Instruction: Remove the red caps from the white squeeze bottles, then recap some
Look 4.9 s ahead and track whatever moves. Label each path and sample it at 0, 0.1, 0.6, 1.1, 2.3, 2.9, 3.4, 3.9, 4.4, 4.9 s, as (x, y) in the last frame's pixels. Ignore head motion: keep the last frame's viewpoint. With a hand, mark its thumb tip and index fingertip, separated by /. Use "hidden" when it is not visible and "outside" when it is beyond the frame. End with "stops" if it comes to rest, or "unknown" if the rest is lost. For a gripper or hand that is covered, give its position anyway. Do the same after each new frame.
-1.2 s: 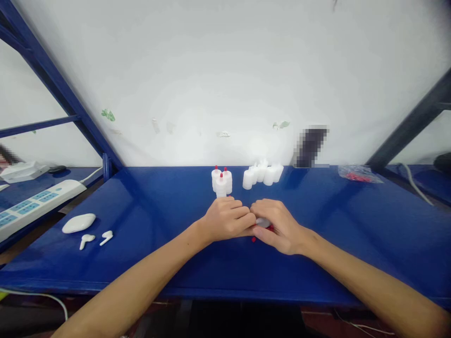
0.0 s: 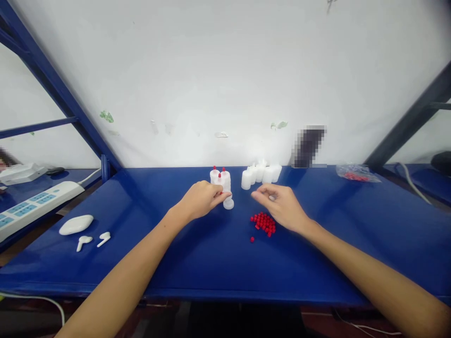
white squeeze bottle: (267, 201) (268, 200) (268, 202) (259, 205) (262, 206) (254, 201) (257, 207) (260, 214) hidden hidden
small red cap: hidden hidden hidden (238, 208) (233, 207) (246, 198) (227, 187) stops
left hand: (229, 194)/(214, 202) (231, 194)/(215, 202) (236, 193)/(219, 198) (254, 221)/(234, 211) (251, 214)/(250, 201) (244, 202)/(249, 197) (225, 192)/(229, 182) (256, 218)/(253, 208) (250, 216)/(257, 216) (258, 219)/(261, 205)
right hand: (252, 193)/(257, 201) (249, 200)/(257, 204) (265, 197)/(254, 194) (253, 206)/(246, 206) (258, 201)/(269, 217) (251, 202)/(247, 199) (254, 197)/(252, 195) (249, 224)/(242, 207) (244, 217)/(234, 197) (255, 207)/(242, 197)

